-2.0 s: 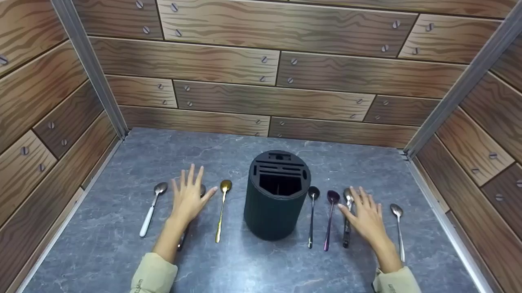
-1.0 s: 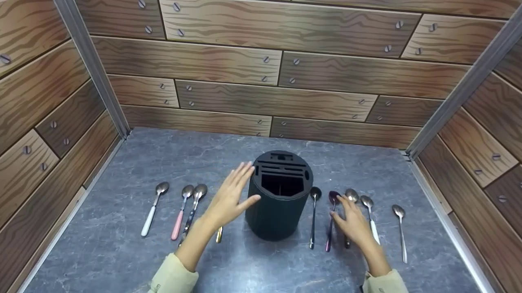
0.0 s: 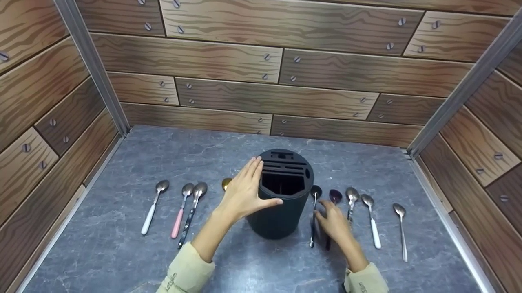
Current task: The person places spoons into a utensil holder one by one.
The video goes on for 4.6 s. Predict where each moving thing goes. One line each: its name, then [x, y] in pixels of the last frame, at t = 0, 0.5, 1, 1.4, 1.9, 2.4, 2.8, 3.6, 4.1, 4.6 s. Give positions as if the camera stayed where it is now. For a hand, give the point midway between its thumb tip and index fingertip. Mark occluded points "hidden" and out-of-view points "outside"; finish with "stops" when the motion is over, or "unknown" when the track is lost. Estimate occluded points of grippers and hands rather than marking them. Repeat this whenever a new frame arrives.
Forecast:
black long-handled spoon: [314, 214] [314, 214] [314, 213] [314, 212] [314, 213] [315, 213] [316, 214] [317, 211] [319, 206] [326, 198]
right hand: [322, 208] [322, 209] [321, 215] [321, 210] [321, 213] [320, 215] [321, 216] [324, 213] [325, 205] [334, 198]

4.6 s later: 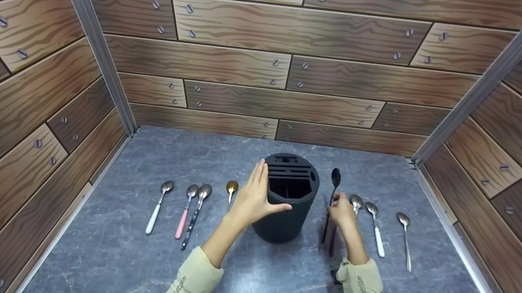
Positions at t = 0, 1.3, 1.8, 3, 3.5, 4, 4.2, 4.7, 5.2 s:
black long-handled spoon: [330, 204] [342, 188] [347, 184] [361, 172] [360, 167] [351, 155] [343, 148] [325, 144] [314, 154]
right hand: [338, 204] [348, 188] [352, 186] [362, 178] [359, 173] [349, 163] [341, 158] [325, 155] [317, 164]

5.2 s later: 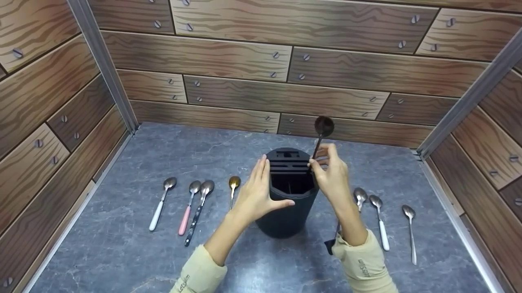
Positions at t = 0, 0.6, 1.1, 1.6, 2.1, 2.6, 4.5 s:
black long-handled spoon: [316, 148] [306, 177] [292, 188] stops
right hand: [319, 158] [324, 168] [334, 174] [342, 179] [346, 185] [349, 196] [349, 215]

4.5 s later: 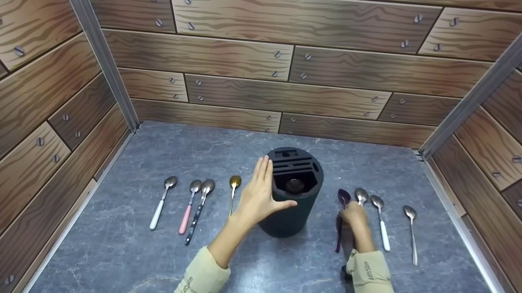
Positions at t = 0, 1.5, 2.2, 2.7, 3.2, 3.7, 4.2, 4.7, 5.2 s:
purple long-handled spoon: [341, 219] [341, 213] [342, 212] [344, 210] [345, 207] [346, 205] [348, 201] [350, 196] [353, 188]
right hand: [350, 215] [347, 211] [349, 208] [350, 205] [351, 201] [351, 198] [353, 195] [355, 191] [360, 184]

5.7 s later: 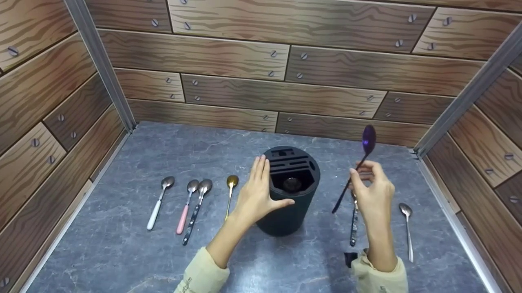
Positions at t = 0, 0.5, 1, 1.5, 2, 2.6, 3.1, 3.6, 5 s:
purple long-handled spoon: [356, 170] [355, 154] [342, 148] [316, 152] [302, 158] [294, 167] [285, 177] stops
right hand: [359, 171] [356, 157] [343, 151] [318, 155] [306, 160] [300, 167] [311, 170] [317, 172] [342, 180]

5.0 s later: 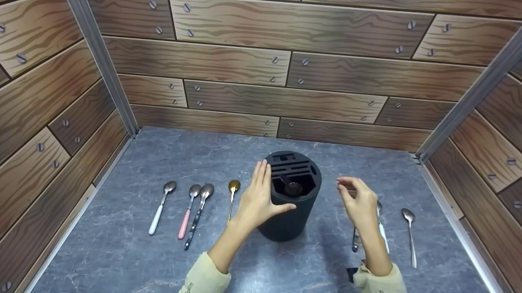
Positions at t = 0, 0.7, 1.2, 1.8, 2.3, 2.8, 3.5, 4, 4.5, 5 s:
silver spoon with dark patterned handle: [356, 233] [356, 233] [356, 233] [356, 233] [356, 218] [356, 219] [355, 218] [353, 217] [352, 215] [352, 212]
right hand: [344, 185] [356, 192] [359, 198] [362, 210] [362, 219] [364, 220] [363, 220] [363, 220] [361, 220] [360, 216]

